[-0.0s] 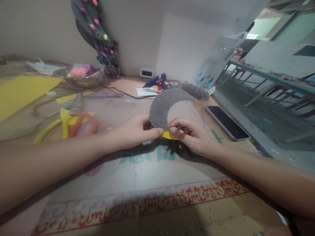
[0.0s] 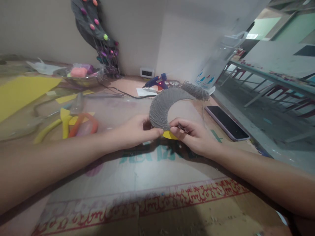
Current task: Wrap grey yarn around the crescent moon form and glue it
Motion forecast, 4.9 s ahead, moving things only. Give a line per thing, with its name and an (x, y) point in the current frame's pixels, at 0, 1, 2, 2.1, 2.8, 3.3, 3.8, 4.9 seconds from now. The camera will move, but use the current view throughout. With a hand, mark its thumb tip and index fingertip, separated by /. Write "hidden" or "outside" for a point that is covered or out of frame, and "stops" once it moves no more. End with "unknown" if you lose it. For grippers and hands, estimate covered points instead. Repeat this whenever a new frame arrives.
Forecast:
yellow crescent moon wrapped in grey yarn: (158, 109) hidden (154, 103) (154, 103) (154, 104) (155, 105) (154, 103) (153, 103)
small thread snips: (183, 128) (175, 123) stops
right hand: (170, 129)/(170, 134) (176, 128)/(170, 121) (178, 127)/(173, 121) (178, 126)/(173, 120) (176, 127)/(173, 121) stops

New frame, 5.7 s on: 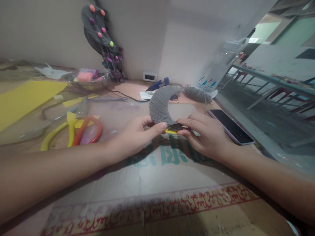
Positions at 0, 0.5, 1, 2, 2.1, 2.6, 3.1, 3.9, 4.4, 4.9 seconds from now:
yellow crescent moon wrapped in grey yarn: (158, 106) (160, 107) (162, 105) (154, 132) (155, 122) (155, 111) (157, 109) (157, 111) (160, 108) (159, 108)
small thread snips: (178, 127) (179, 127) (189, 130) (179, 155) (180, 157) (193, 127) (192, 133) (192, 133) (193, 131) (190, 134)
left hand: (171, 125)/(168, 137) (171, 126)/(169, 134) (170, 126)/(169, 128) (174, 135)/(172, 119) (172, 134)/(172, 121) (169, 124)/(165, 136) (170, 133)/(160, 140) (168, 134)/(158, 141) (169, 124)/(159, 138) (168, 125)/(160, 132)
right hand: (179, 132)/(176, 125) (179, 131)/(177, 126) (175, 131)/(177, 136) (177, 139)/(175, 141) (176, 143)/(174, 142) (176, 126)/(177, 131) (173, 130)/(177, 138) (173, 131)/(177, 139) (173, 130)/(180, 139) (172, 133)/(174, 138)

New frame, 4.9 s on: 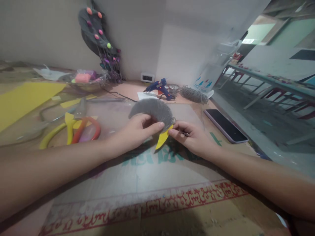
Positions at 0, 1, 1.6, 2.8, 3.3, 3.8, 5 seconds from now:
yellow crescent moon wrapped in grey yarn: (155, 108) (152, 105) (145, 107) (114, 70) (124, 89) (136, 93) (138, 96)
small thread snips: (185, 132) (186, 128) (179, 138) (165, 103) stops
blue hot glue gun: (157, 86) (157, 86) (157, 86) (157, 86) (157, 86) (157, 86) (194, 87)
left hand: (164, 124)/(156, 132) (159, 116)/(151, 127) (160, 113)/(164, 118) (130, 73)/(135, 81) (135, 90)/(137, 101) (149, 100)/(148, 109) (148, 103)/(146, 112)
right hand: (168, 132)/(171, 137) (173, 125)/(174, 128) (172, 128)/(171, 125) (160, 129)/(155, 115) (142, 146)/(129, 138) (172, 96)/(172, 92) (183, 98)/(180, 101)

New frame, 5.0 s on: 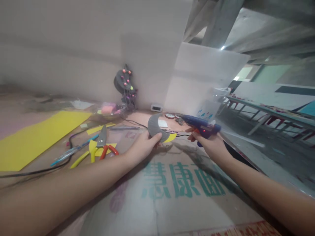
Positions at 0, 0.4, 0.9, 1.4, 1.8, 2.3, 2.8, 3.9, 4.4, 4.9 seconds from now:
blue hot glue gun: (200, 124) (195, 147) (189, 148) (189, 148) (188, 149) (188, 149) (188, 149) (192, 145) (194, 143) (194, 143)
right hand: (192, 131)/(188, 132) (187, 151)/(187, 153) (185, 152)/(185, 153) (183, 152)/(184, 152) (184, 153)/(185, 154) (183, 152)/(183, 152) (183, 152)/(181, 149) (186, 149)/(190, 150) (187, 146)/(188, 146) unknown

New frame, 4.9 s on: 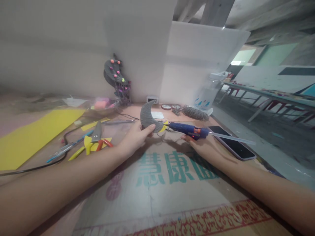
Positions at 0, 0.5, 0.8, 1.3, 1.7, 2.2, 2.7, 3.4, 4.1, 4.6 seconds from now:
yellow crescent moon wrapped in grey yarn: (146, 118) (146, 118) (146, 118) (150, 122) (153, 124) (154, 122) (156, 123) (157, 121) (160, 130) (162, 132)
blue hot glue gun: (187, 130) (187, 130) (186, 130) (189, 109) (167, 108) stops
left hand: (156, 125)/(152, 128) (157, 125)/(153, 129) (156, 124)/(152, 129) (156, 127)/(155, 131) (159, 130)/(158, 125) (154, 126)/(156, 125) (164, 140)/(161, 131) (164, 139)/(159, 132) (158, 130)/(160, 128) (160, 132)/(161, 131)

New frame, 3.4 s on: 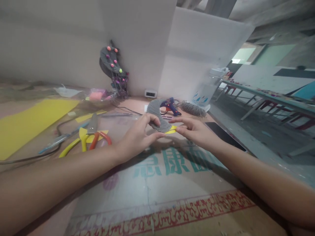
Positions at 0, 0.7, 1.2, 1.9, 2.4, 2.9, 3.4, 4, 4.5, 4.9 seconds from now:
yellow crescent moon wrapped in grey yarn: (156, 115) (159, 124) (160, 125) (156, 120) (152, 115) (152, 118) (155, 120) (160, 123) (162, 124) (157, 118)
left hand: (162, 133)/(158, 126) (156, 124)/(159, 121) (159, 125)/(159, 124) (153, 119)/(156, 119) (159, 123)/(156, 111) (157, 120)/(155, 127) (161, 124)/(154, 135) (164, 134)/(152, 142) (164, 135)/(151, 142) (163, 128)/(154, 138)
right hand: (175, 128)/(169, 124) (172, 131)/(174, 134) (173, 128)/(174, 132) (180, 121)/(180, 125) (176, 131)/(176, 134) (173, 139)/(172, 142) (170, 132)/(166, 135) (169, 131)/(170, 132) (175, 125)/(173, 131) (177, 122)/(174, 127)

